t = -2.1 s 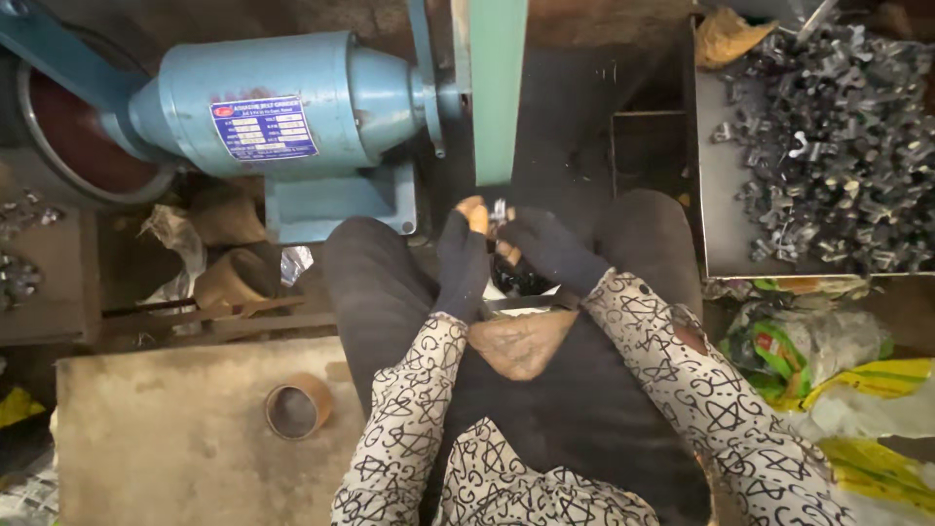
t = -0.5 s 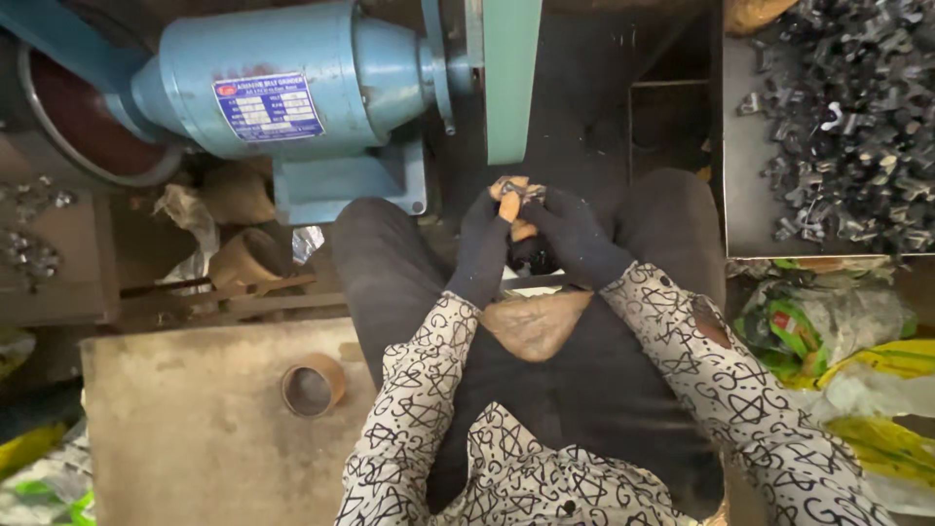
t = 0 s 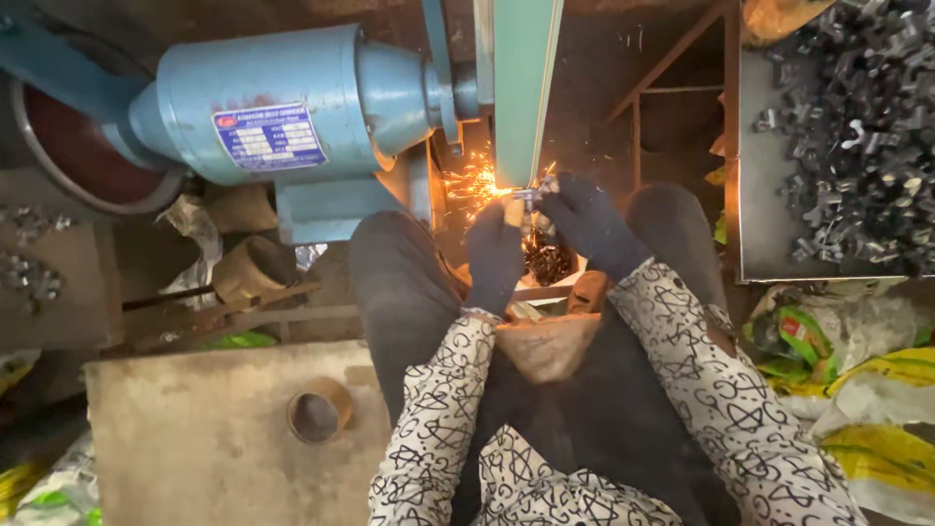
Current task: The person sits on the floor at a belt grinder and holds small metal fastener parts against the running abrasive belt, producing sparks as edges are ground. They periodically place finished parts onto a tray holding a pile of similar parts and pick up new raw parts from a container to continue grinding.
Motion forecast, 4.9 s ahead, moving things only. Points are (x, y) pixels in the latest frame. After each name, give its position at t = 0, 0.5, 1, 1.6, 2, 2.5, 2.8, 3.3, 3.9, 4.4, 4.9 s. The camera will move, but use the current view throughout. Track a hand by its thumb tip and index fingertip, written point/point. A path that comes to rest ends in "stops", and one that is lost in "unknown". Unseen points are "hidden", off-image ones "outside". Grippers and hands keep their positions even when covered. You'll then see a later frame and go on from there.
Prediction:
small metal wing nut: (527, 194) (546, 216) (528, 192) (557, 207) hidden hidden hidden hidden hidden hidden hidden
small metal wing nut: (765, 120) (765, 120) (765, 120) (765, 120) (736, 132) (519, 229) (524, 202) (522, 198) (532, 193) (527, 207) (538, 193)
left hand: (517, 203)/(523, 208) (527, 220)/(531, 209) (505, 204)/(503, 200) (535, 234)/(536, 227) (574, 257)/(564, 249) (502, 222)/(509, 209) (511, 216)/(520, 204) (511, 211)/(508, 203) (526, 209)/(528, 212) (515, 214)/(527, 205) (522, 212)/(519, 204)
right hand: (539, 199)/(537, 204) (562, 226)/(554, 203) (531, 203)/(531, 198) (594, 195)/(596, 177) (747, 137)/(732, 117) (528, 272)/(519, 250) (531, 221)/(517, 221) (526, 219)/(522, 221) (539, 203)/(527, 201) (536, 223)/(526, 226) (549, 201)/(544, 203)

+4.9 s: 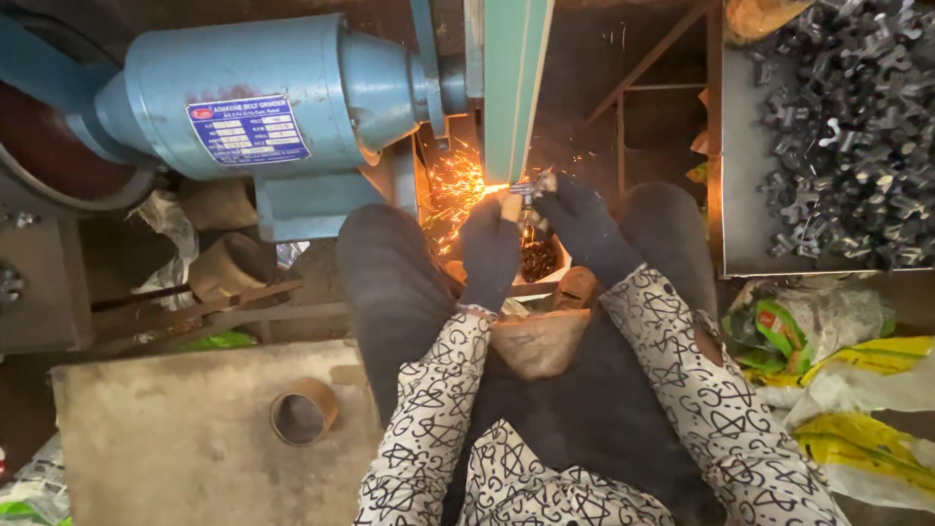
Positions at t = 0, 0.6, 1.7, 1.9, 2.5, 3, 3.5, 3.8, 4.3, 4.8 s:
small metal wing nut: (526, 190) (521, 224) hidden hidden hidden hidden hidden hidden hidden hidden
small metal wing nut: hidden hidden hidden hidden (520, 243) (506, 195) (512, 199) (524, 187) (519, 200) (514, 188)
left hand: (510, 209)/(508, 201) (507, 221)/(505, 201) (549, 267)/(539, 255) (553, 262)/(541, 250) (502, 225)/(516, 216) (497, 210)/(505, 206) (503, 210)/(510, 198) (519, 206)/(527, 213) (514, 209)/(518, 195) (498, 198)/(506, 196)
right hand: (538, 198)/(533, 200) (529, 240)/(518, 234) (746, 111)/(761, 89) (786, 103)/(791, 86) (516, 271)/(511, 257) (513, 215)/(502, 214) (518, 221)/(510, 213) (531, 200)/(517, 195) (534, 214)/(535, 214) (524, 192)/(525, 191)

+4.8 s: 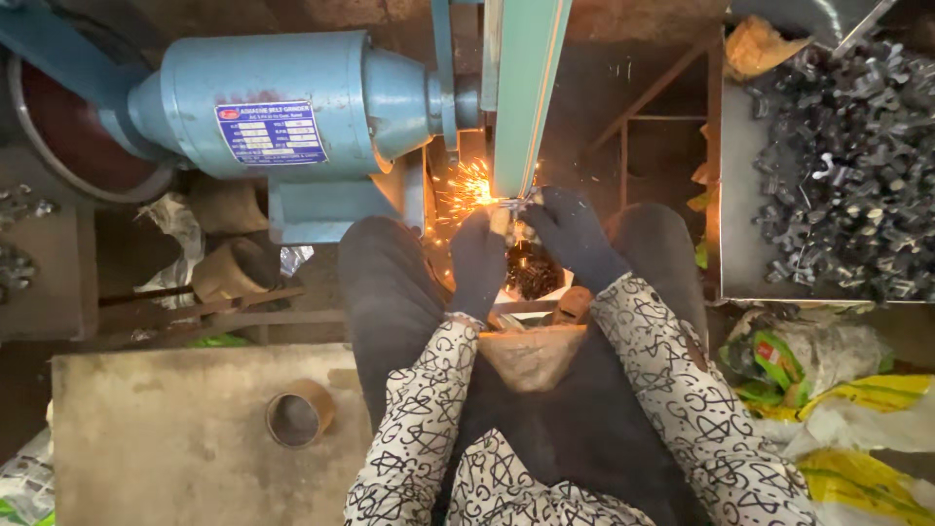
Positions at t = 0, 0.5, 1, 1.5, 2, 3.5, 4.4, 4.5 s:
small metal wing nut: (517, 205) (536, 221) (516, 208) (533, 204) hidden hidden hidden hidden
left hand: (501, 213)/(509, 212) (518, 219)/(529, 215) (502, 217)/(502, 207) (511, 215)/(506, 208) (558, 280)/(549, 276) (503, 222)/(506, 220) (511, 240)/(512, 220) (517, 233)/(517, 216)
right hand: (526, 208)/(528, 208) (545, 232)/(542, 209) (526, 213)/(519, 216) (538, 205)/(531, 205) (740, 165)/(741, 161) (519, 229)/(519, 236) (538, 217)/(527, 210) (538, 227)/(533, 221)

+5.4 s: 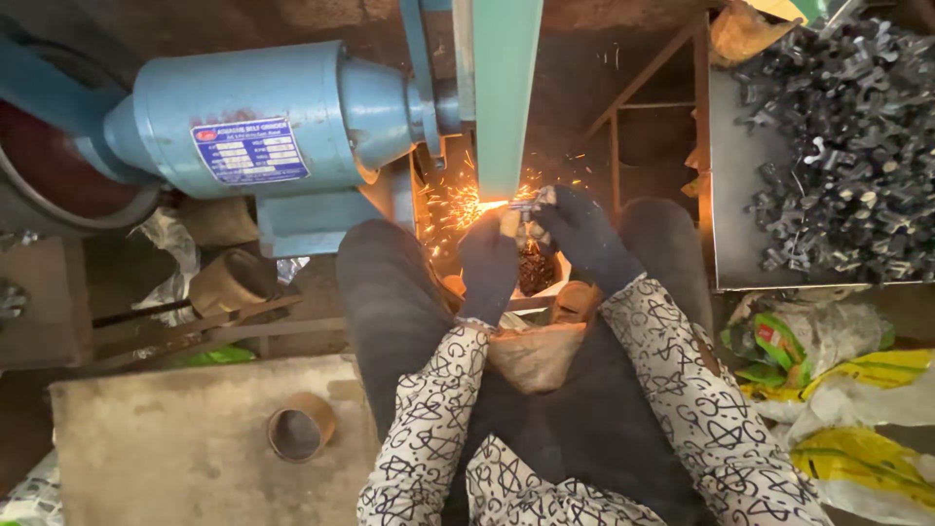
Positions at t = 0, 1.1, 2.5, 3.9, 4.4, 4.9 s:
small metal wing nut: hidden hidden (505, 247) (514, 212) (519, 204) (510, 218)
left hand: (511, 215)/(514, 218) (498, 220)/(497, 221) (485, 226)/(498, 220) (504, 226)/(509, 214) (506, 237)/(509, 241) (495, 228)/(504, 218)
right hand: (537, 211)/(534, 218) (523, 218)/(518, 219) (527, 248)/(532, 241) (523, 227)/(514, 216) (528, 227)/(520, 221) (525, 231)/(517, 226)

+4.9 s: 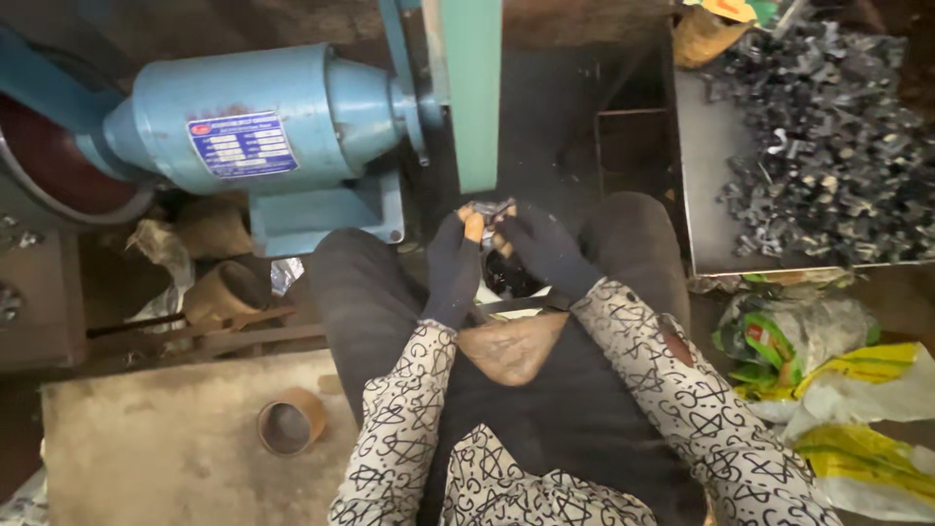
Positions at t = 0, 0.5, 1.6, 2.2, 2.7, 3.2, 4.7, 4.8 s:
small metal wing nut: hidden hidden hidden hidden (540, 216) (487, 237) (498, 216) (496, 218)
left hand: (476, 220)/(485, 210) (491, 211)/(493, 212) (486, 220)/(483, 215) (531, 283)/(524, 278) (493, 219)/(516, 219) (473, 224)/(479, 209) (494, 222)/(499, 208) (488, 220)/(497, 206)
right hand: (505, 223)/(498, 219) (515, 208)/(510, 214) (511, 207)/(503, 212) (722, 165)/(732, 160) (552, 211)/(550, 195) (484, 251)/(483, 263) (506, 225)/(505, 222) (502, 232)/(493, 229)

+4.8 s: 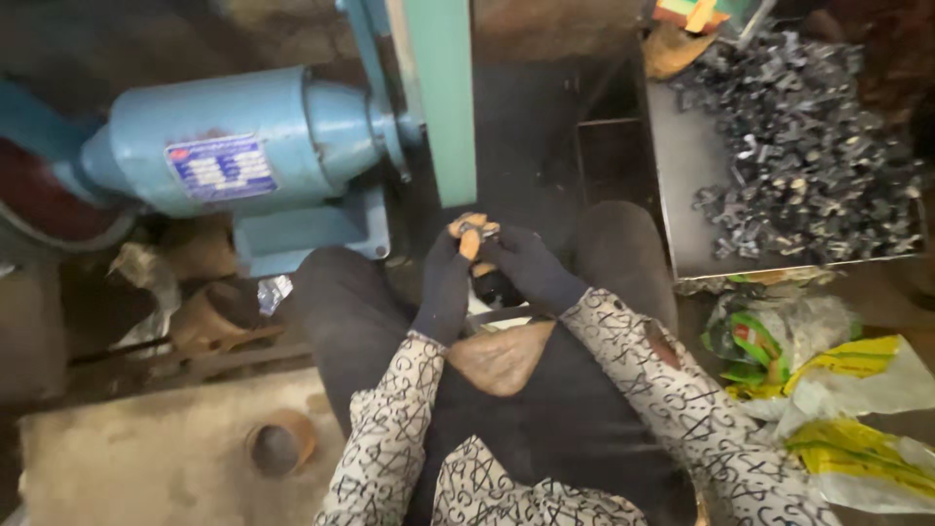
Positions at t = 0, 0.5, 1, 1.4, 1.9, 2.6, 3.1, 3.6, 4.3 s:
small metal wing nut: (478, 229) (472, 212) (495, 222) (479, 240) (477, 215) hidden hidden hidden hidden
small metal wing nut: hidden hidden hidden hidden hidden hidden hidden (470, 246) (472, 216)
left hand: (470, 232)/(478, 218) (457, 222)/(463, 224) (483, 235)/(485, 219) (468, 244)/(464, 225) (462, 231)/(465, 225) (522, 287)/(510, 274) (512, 282)/(502, 269) (447, 229)/(456, 218) (463, 227)/(472, 228)
right hand: (484, 243)/(475, 240) (481, 216)/(489, 214) (507, 231)/(499, 212) (489, 246)/(482, 249) (490, 218)/(483, 222) (675, 195)/(692, 188) (690, 145)/(696, 134) (476, 257)/(479, 258) (476, 231)/(475, 243)

